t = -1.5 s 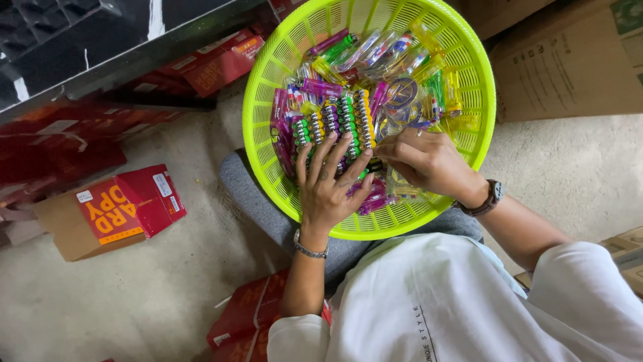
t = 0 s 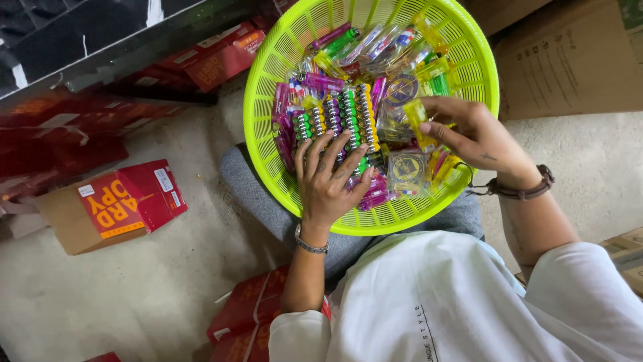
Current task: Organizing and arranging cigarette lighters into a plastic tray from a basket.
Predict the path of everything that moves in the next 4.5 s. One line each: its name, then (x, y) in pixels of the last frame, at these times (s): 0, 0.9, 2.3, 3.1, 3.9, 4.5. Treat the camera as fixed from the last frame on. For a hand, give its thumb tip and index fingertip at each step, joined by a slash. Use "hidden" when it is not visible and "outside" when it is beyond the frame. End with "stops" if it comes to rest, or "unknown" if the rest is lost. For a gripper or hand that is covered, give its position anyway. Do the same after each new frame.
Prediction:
yellow lighter: (419, 125) (389, 165) (381, 153) (380, 152) hidden hidden
right hand: (425, 128)/(418, 105) (409, 175)/(388, 164) (380, 157)/(391, 148) (381, 162)/(391, 150) (440, 74)/(434, 63) (458, 111)/(470, 101)

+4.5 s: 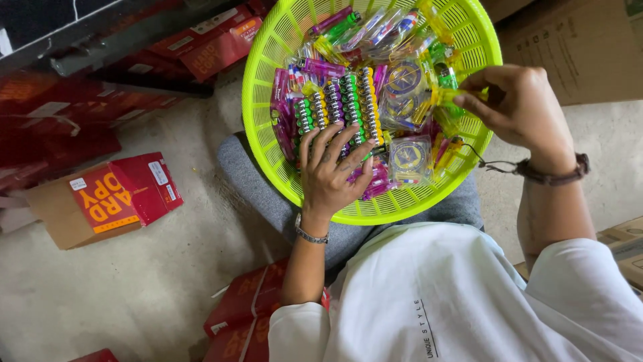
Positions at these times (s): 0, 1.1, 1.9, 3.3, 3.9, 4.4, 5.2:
tray filled with colorful lighters: (340, 117) (339, 113) (341, 114) (334, 129) (367, 84) outside hidden
yellow lighter: (445, 97) (383, 148) (385, 146) hidden hidden hidden hidden
left hand: (367, 157)/(372, 139) (369, 165)/(373, 138) (368, 166)/(378, 145) (280, 141)/(295, 112) (261, 151)/(213, 24) unknown
right hand: (459, 100)/(471, 90) (395, 159)/(391, 143) (394, 159)/(390, 137) (371, 121)/(364, 71) (482, 113)/outside unknown

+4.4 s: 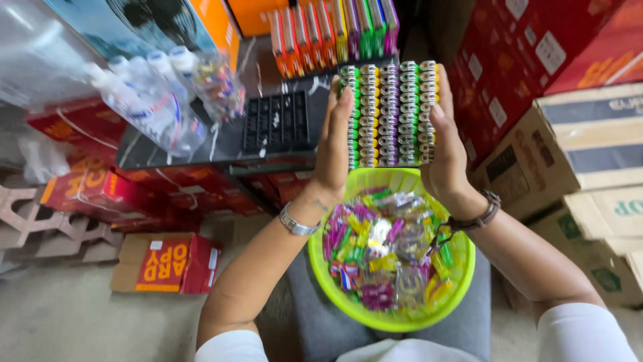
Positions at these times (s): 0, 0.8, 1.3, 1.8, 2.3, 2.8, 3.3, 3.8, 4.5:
tray filled with colorful lighters: (390, 114) outside outside (300, 18) (300, 18) hidden hidden hidden hidden
black plastic grid tray: (381, 103) (381, 103) (381, 103) (381, 103) (380, 119) (386, 226) (372, 247) (383, 255) (376, 260)
left hand: (341, 97)/(348, 70) outside outside (281, 37)/(258, 17) (363, 179)/(356, 155) (358, 246)/(348, 227) (370, 258)/(349, 229) (380, 289)/(365, 237) (328, 247)/(331, 239)
right hand: (435, 109)/(438, 66) outside outside (393, 13)/(379, 9) (407, 159)/(411, 145) (408, 259)/(411, 251) (409, 247)/(405, 242) (372, 216)/(372, 211) (348, 236)/(337, 229)

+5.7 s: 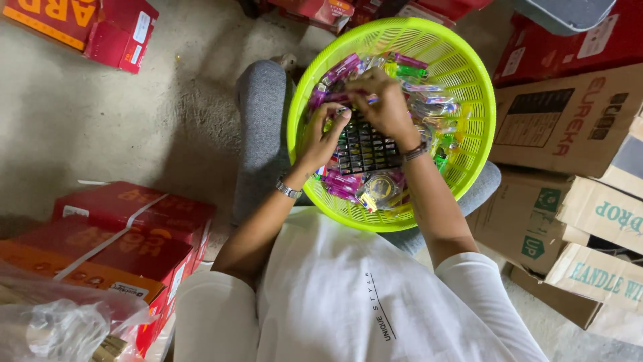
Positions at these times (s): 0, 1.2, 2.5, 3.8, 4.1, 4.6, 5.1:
black plastic grid tray: (364, 144) (368, 141) (372, 145) (377, 149) (373, 154) stops
purple lighter: (340, 98) (342, 109) (347, 112) (360, 109) stops
purple lighter: hidden (374, 104) (362, 107) (396, 110) (388, 109) (380, 112) (376, 114)
left hand: (346, 116)/(341, 110) (343, 112)/(347, 104) (359, 123)/(354, 99) (376, 121)/(374, 109) (381, 121)/(384, 106) (382, 118)/(382, 104) (384, 119)/(380, 112)
right hand: (351, 96)/(348, 84) (373, 99)/(360, 94) (372, 115)/(366, 100) (393, 114)/(415, 75) (386, 115)/(401, 106) (397, 123)/(387, 108) (390, 70)/(397, 66)

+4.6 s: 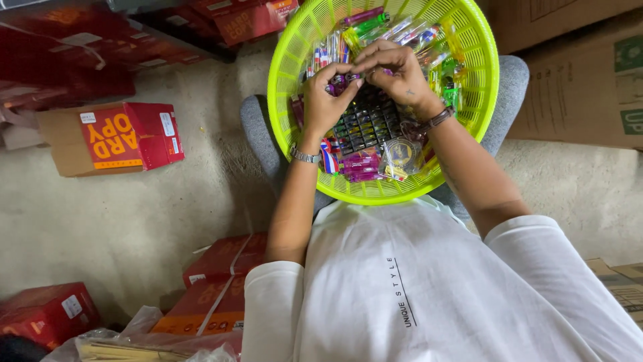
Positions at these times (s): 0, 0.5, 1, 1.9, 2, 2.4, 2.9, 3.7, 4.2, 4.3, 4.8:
purple lighter: (363, 16) (359, 25) (356, 33) (367, 70) (370, 68) (363, 70) (369, 72) (363, 75) (363, 70) (363, 70) hidden
left hand: (359, 82)/(351, 69) (360, 81)/(353, 77) (360, 82)/(352, 75) (357, 79)/(353, 68) (356, 79)/(353, 68) (361, 80)/(355, 64) (355, 76)/(356, 65) (353, 75)/(361, 62) (355, 79)/(363, 65) stops
right hand: (375, 77)/(356, 70) (347, 31)/(353, 22) (348, 38)/(354, 23) (375, 76)/(369, 64) (376, 73)/(370, 59) (367, 79)/(365, 61) (376, 82)/(370, 64) (366, 77)/(367, 63) (368, 142)/(358, 134) (359, 173)/(342, 164) (363, 169)/(353, 162)

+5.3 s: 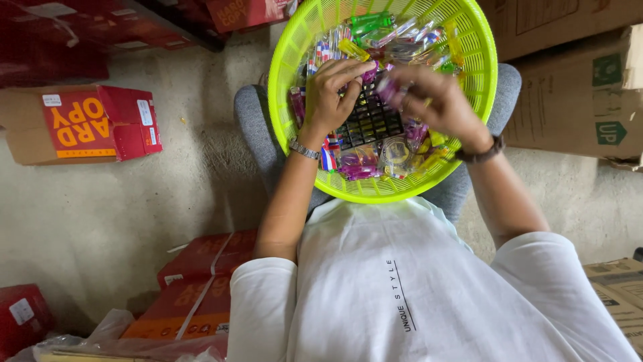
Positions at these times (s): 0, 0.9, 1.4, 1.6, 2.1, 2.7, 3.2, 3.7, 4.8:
small bunch of purple lighters: (390, 90) (383, 70) (382, 75) (386, 72) stops
green lighter: hidden hidden hidden hidden (450, 102) (449, 104) (369, 102) (345, 94) hidden
left hand: (358, 76)/(372, 63) (363, 76)/(372, 66) (365, 77)/(375, 64) (352, 67)/(362, 49) (335, 57)/(355, 49) (327, 59)/(340, 53) (330, 61)/(344, 56) (334, 65)/(345, 57) (335, 63)/(351, 60)
right hand: (400, 98)/(392, 75) (394, 70)/(386, 55) (398, 83)/(379, 52) (425, 76)/(420, 54) (445, 118)/(455, 84) (444, 122)/(458, 111) (379, 106)/(378, 91) (354, 89)/(345, 81) (351, 107)/(336, 86)

